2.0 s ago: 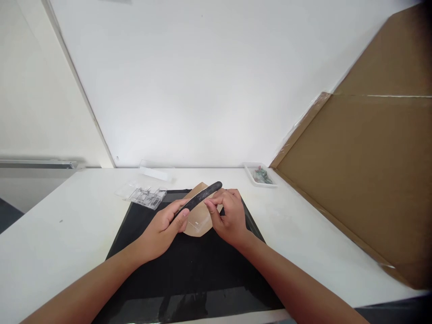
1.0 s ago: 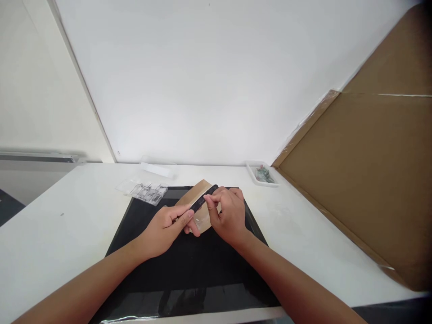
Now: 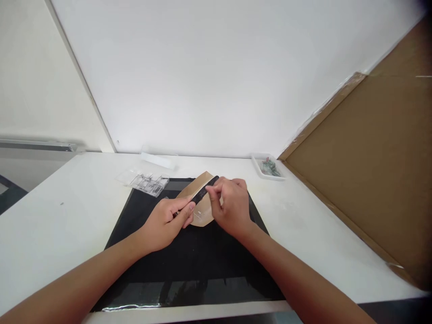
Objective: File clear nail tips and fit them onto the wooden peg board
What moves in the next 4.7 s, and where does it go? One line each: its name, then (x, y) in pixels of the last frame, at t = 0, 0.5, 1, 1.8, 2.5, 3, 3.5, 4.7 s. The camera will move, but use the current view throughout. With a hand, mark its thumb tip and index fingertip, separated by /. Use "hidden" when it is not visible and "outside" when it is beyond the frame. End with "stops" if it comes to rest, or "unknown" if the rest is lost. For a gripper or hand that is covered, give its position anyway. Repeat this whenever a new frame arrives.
black curved nail file: (198, 197) (196, 194) (196, 195) (190, 193) (192, 210) (187, 211) stops
clear nail tip: (207, 187) (208, 183) (207, 181) (211, 186) (198, 205) (199, 210) (186, 197) (169, 195)
left hand: (195, 204)/(183, 227) (194, 204)/(183, 224) (194, 204)/(183, 224) (184, 200)/(192, 188) (195, 203)/(201, 204) (196, 209)/(196, 201) (184, 198)/(185, 198) (146, 186)/(157, 184)
right hand: (207, 188)/(213, 198) (208, 187)/(213, 197) (207, 186)/(212, 196) (213, 184)/(219, 190) (203, 202)/(213, 210) (199, 209)/(212, 218) (211, 198)/(206, 200) (222, 189)/(224, 168)

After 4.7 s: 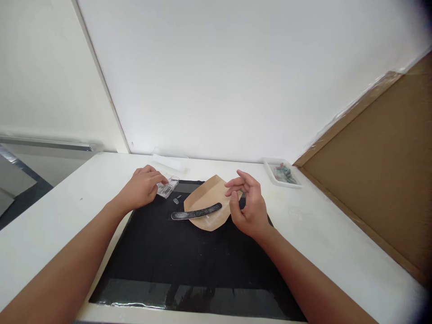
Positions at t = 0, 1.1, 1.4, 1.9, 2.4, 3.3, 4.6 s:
left hand: (157, 186)/(167, 185) (168, 198)/(166, 195) (168, 198)/(169, 195) (168, 197)/(167, 195) (169, 197)/(170, 194) (169, 197)/(166, 196) (171, 190)/(165, 193)
right hand: (234, 193)/(237, 172) (230, 195)/(233, 173) (230, 195)/(232, 173) (228, 196)/(230, 174) (232, 189)/(224, 193) (226, 195)/(222, 178) (225, 197)/(220, 180)

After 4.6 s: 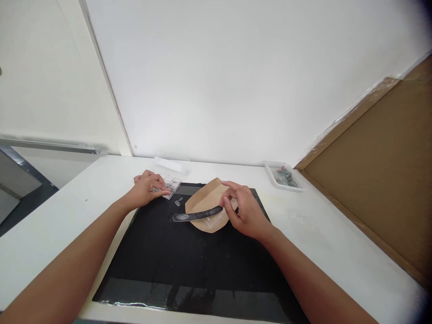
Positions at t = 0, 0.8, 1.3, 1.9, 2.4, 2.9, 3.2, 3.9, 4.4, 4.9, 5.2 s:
left hand: (172, 192)/(167, 195) (170, 188)/(170, 186) (171, 189)/(171, 186) (170, 189)/(170, 189) (169, 189)/(170, 189) (161, 199)/(170, 196) (163, 199)/(170, 198) (169, 198)/(169, 198) stops

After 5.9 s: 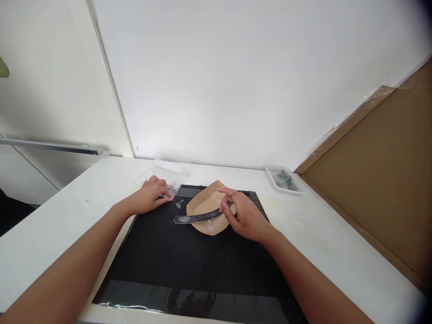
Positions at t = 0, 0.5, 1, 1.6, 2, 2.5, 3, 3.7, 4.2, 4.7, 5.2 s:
clear nail tip: hidden hidden hidden hidden hidden hidden (175, 189) (200, 204) (205, 214) stops
left hand: (171, 199)/(170, 201) (171, 198)/(168, 199) (172, 198)/(168, 199) (170, 190)/(168, 192) (172, 187)/(170, 188) (172, 190)/(170, 190) (177, 191)/(174, 189) (198, 209)/(198, 204) (204, 218)/(204, 213) (203, 216)/(204, 212) (202, 214)/(203, 211)
right hand: (224, 206)/(217, 191) (224, 205)/(216, 190) (224, 205)/(216, 190) (224, 206)/(216, 192) (224, 206)/(215, 193) (224, 206)/(216, 194) (224, 206)/(216, 193) (212, 209)/(209, 200) (206, 218)/(204, 213) (207, 216)/(206, 212) (207, 214)/(206, 214)

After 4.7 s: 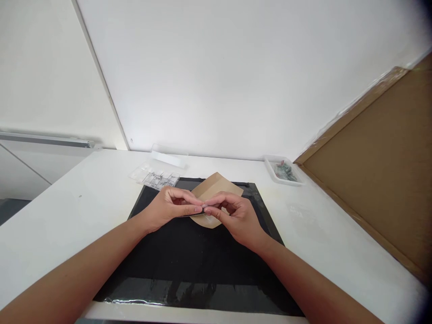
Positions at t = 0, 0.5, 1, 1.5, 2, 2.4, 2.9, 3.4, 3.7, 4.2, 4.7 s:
black curved nail file: (200, 212) (200, 212) (200, 212) (200, 212) (200, 212) (200, 212) (200, 209) (196, 210) (201, 207) (204, 197) (205, 198)
clear nail tip: (204, 207) (204, 206) (207, 204) (172, 183) (170, 176) (192, 195) (223, 187) stops
left hand: (201, 209)/(202, 206) (201, 208)/(202, 205) (192, 191)/(191, 190) (159, 175)/(163, 173) (168, 179)/(162, 179) (191, 196)/(182, 195) (196, 208)/(194, 206) (195, 213)/(198, 207) (195, 208)/(196, 208) (202, 203)/(208, 204) (204, 204)/(210, 196)
right hand: (205, 210)/(205, 205) (206, 207)/(205, 207) (207, 203)/(210, 208) (176, 185)/(176, 186) (171, 178)/(171, 174) (193, 196)/(190, 197) (228, 188)/(224, 187) (221, 196)/(223, 196) (221, 192)/(221, 195) (225, 190)/(224, 190) (224, 191)/(224, 195)

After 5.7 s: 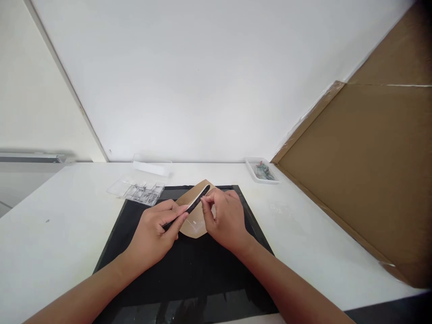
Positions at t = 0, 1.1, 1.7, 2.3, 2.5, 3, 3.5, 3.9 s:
black curved nail file: (189, 209) (191, 208) (188, 210) (188, 210) (188, 212) (186, 217) (173, 220) (191, 214)
clear nail tip: (202, 198) (203, 198) (206, 195) (207, 194) (206, 196) (194, 208) (191, 214) (191, 216)
right hand: (202, 202)/(205, 209) (203, 202)/(206, 209) (207, 195)/(210, 200) (206, 194)/(209, 199) (206, 196)/(208, 202) (198, 208)/(202, 213) (194, 215)/(198, 220) (189, 219)/(193, 211)

